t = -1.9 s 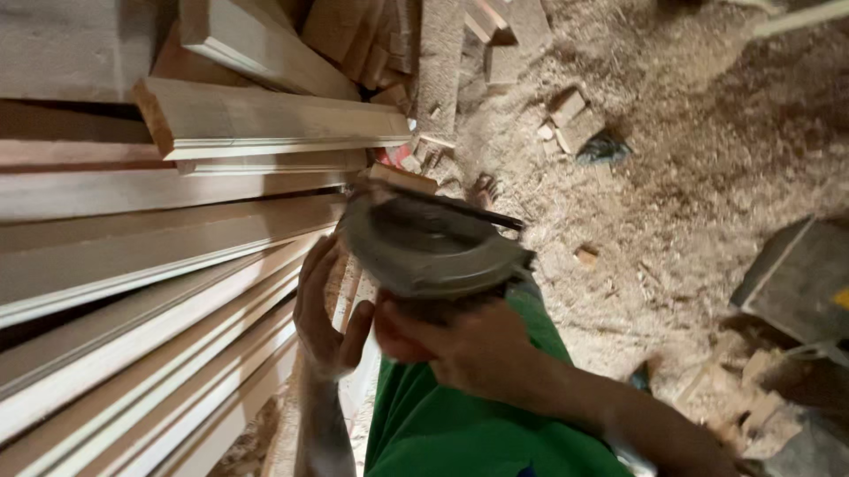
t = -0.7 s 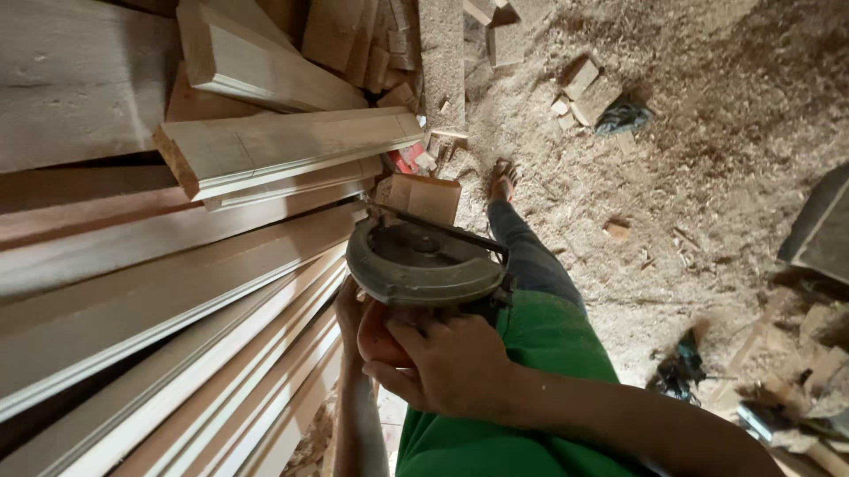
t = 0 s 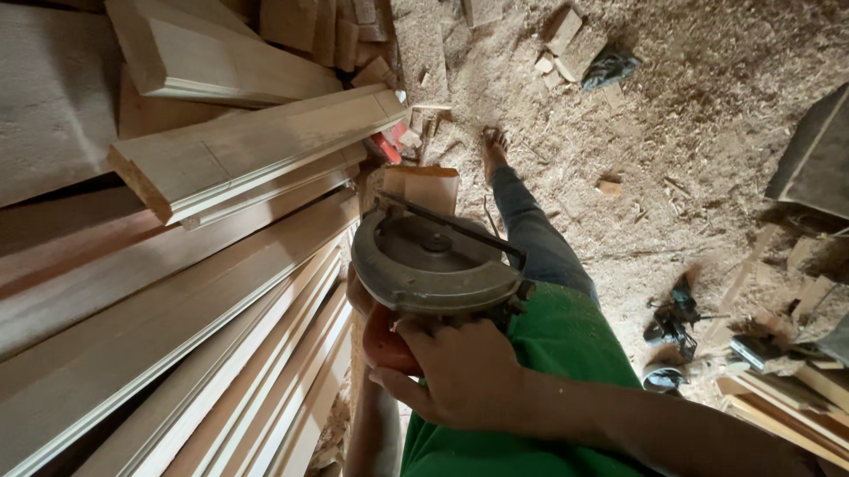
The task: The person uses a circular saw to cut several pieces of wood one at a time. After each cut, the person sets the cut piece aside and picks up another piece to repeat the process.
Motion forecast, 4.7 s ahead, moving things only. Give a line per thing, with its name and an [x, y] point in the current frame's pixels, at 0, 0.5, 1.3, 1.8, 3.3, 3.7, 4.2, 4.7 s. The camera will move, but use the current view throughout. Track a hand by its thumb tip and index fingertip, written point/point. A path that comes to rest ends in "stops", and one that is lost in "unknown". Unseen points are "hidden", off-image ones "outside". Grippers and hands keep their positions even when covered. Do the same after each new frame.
circular saw with red handle: [431, 276] [431, 272] [424, 269] [413, 259] [419, 271] stops
left hand: [395, 269]/[388, 265] [391, 274]/[383, 263] [382, 292]/[394, 272] [354, 325]/[377, 265] [401, 296]/[398, 289] [400, 288]/[395, 284] stops
right hand: [383, 381]/[403, 328] [382, 379]/[401, 322] [374, 370]/[399, 322] [356, 359]/[388, 328] [373, 374]/[389, 320] [370, 363]/[389, 312] [374, 368]/[393, 313] [378, 367]/[397, 320]

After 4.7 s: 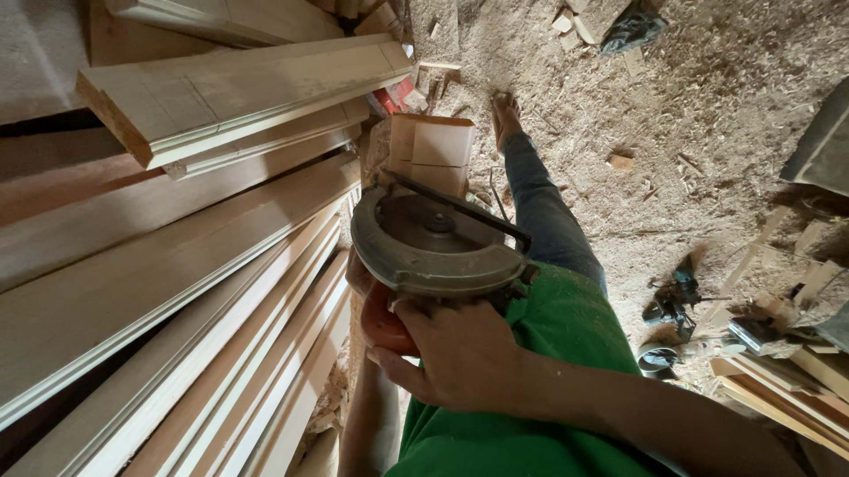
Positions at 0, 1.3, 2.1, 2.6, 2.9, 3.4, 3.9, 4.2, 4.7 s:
circular saw with red handle: [430, 258] [435, 259] [472, 255] [438, 244] [393, 245] [375, 225] [365, 208] [348, 200] [306, 192]
short grooved wooden plank: [417, 228] [398, 229] [314, 296] [285, 318] [302, 295] [315, 295] [310, 297] [311, 292] [313, 283]
left hand: [405, 269]/[402, 267] [379, 237]/[374, 246] [347, 326]/[276, 322] [304, 220]/[310, 219] [271, 267]/[260, 265] [296, 261]/[276, 256] [306, 272]/[282, 264] [312, 271]/[287, 262] [312, 265]/[292, 254]
right hand: [382, 362]/[402, 312] [394, 364]/[408, 317] [478, 299]/[482, 259] [458, 286]/[458, 241] [424, 284]/[417, 247] [409, 278]/[405, 247] [398, 260]/[398, 235] [385, 254]/[385, 233] [348, 242]/[347, 216]

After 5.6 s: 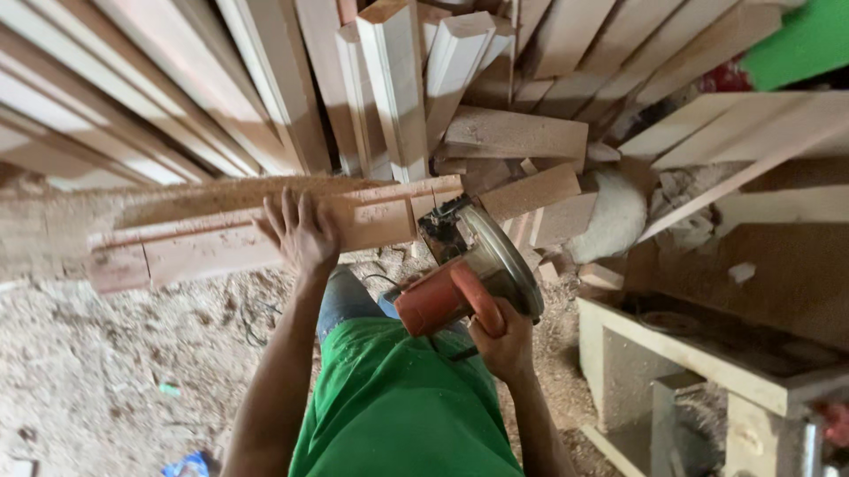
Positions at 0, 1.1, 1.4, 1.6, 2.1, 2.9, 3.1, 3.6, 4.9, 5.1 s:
circular saw with red handle: [471, 273] [438, 222] [432, 213] [421, 200] [457, 240] [518, 321] [514, 322] [522, 315] [457, 299] [424, 288]
short grooved wooden plank: [281, 236] [264, 236] [268, 237] [264, 231] [261, 223] [195, 243] [137, 265] [100, 227] [281, 245] [313, 254]
left hand: [321, 203]/[307, 192] [325, 201]/[316, 190] [327, 202]/[317, 191] [323, 202]/[314, 191] [317, 191]/[306, 181] [235, 259]/[175, 252] [171, 247]/[91, 282] [217, 269]/[175, 207] [324, 233]/[327, 216] [329, 241]/[339, 220]
right hand: [475, 319]/[479, 304] [451, 260]/[455, 244] [445, 249]/[448, 233] [433, 235]/[436, 218] [472, 273]/[474, 242] [500, 350]/[506, 312] [498, 353]/[503, 314] [498, 356]/[502, 314] [418, 338]/[450, 303] [347, 322]/[399, 276]

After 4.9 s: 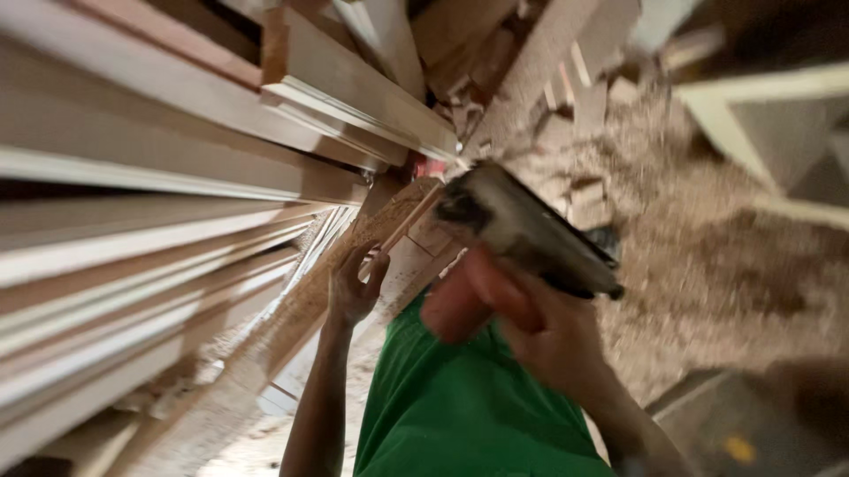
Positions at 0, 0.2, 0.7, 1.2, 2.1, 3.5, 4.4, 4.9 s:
circular saw with red handle: [511, 252] [475, 266] [455, 279] [455, 269] [451, 265] [446, 262] [439, 278] [435, 278]
short grooved wooden plank: [365, 291] [389, 279] [400, 285] [403, 279] [401, 276] [399, 275] [406, 275] [408, 273]
left hand: [383, 257]/[375, 241] [391, 261]/[385, 237] [399, 269]/[397, 252] [407, 313]/[413, 296] [404, 301]/[409, 284] [396, 279]/[398, 262] [389, 298]/[391, 280] [391, 302]/[393, 283]
right hand: [503, 310]/[506, 263] [437, 343]/[444, 281] [378, 347]/[414, 308] [372, 327]/[411, 295] [371, 320]/[407, 293] [370, 317]/[401, 291] [358, 335]/[391, 304] [354, 337]/[388, 310]

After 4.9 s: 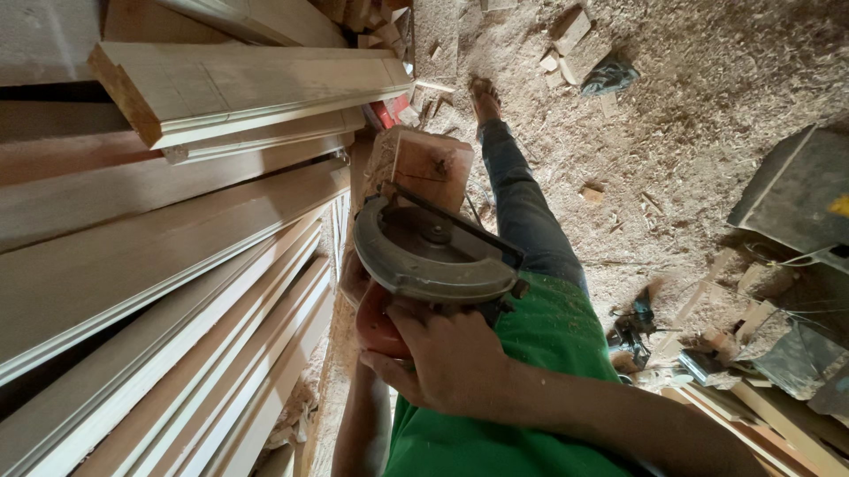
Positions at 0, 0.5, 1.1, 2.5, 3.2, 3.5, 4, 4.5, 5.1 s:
circular saw with red handle: [424, 262] [421, 262] [417, 251] [498, 283] [423, 252] [375, 243] [390, 224] [393, 194] [348, 182]
short grooved wooden plank: [406, 245] [405, 245] [402, 239] [298, 344] [279, 336] [288, 328] [305, 343] [318, 335] [317, 342]
left hand: [403, 281]/[397, 262] [397, 275]/[390, 257] [392, 277]/[385, 258] [334, 342]/[247, 342] [269, 274]/[242, 272] [278, 271]/[260, 263] [310, 276]/[284, 269] [342, 262]/[301, 256] [339, 256]/[299, 250]
right hand: [374, 367]/[395, 315] [369, 359]/[394, 314] [366, 347]/[390, 308] [505, 322]/[510, 278] [440, 291]/[431, 253] [403, 283]/[393, 247] [427, 272]/[424, 244] [432, 246]/[431, 224] [398, 232]/[383, 194]

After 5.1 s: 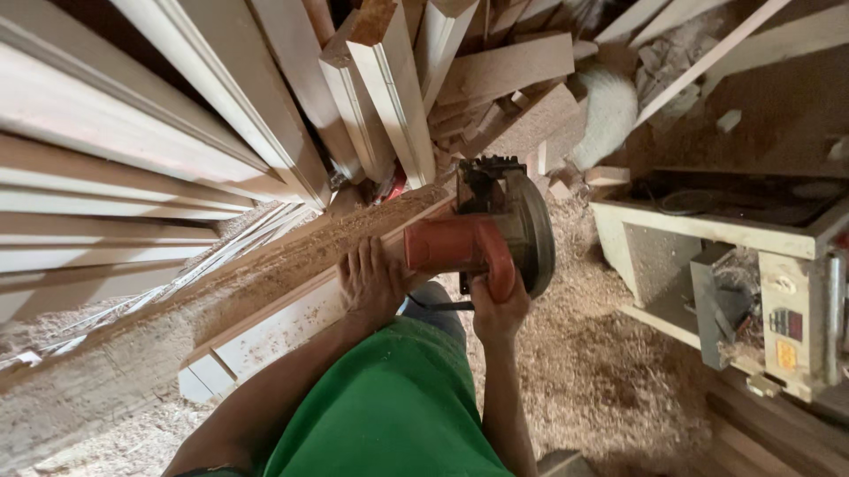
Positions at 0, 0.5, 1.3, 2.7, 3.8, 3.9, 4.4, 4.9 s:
circular saw with red handle: [486, 236] [464, 262] [381, 227] [328, 182] [513, 281] [510, 279] [497, 271] [527, 318]
short grooved wooden plank: [338, 294] [285, 326] [173, 293] [154, 298] [198, 290] stops
left hand: [396, 264]/[374, 237] [347, 260]/[328, 244] [259, 205]/[264, 211] [266, 201]/[268, 205] [514, 310]/[562, 275] [506, 316]/[551, 282] [480, 298]/[519, 270] [327, 300]/[309, 253]
right hand: [480, 279]/[491, 257] [475, 299]/[484, 278] [403, 256]/[405, 240] [355, 202]/[349, 173] [475, 335]/[474, 319] [484, 342]/[477, 320] [469, 333]/[460, 301] [479, 325]/[486, 295]

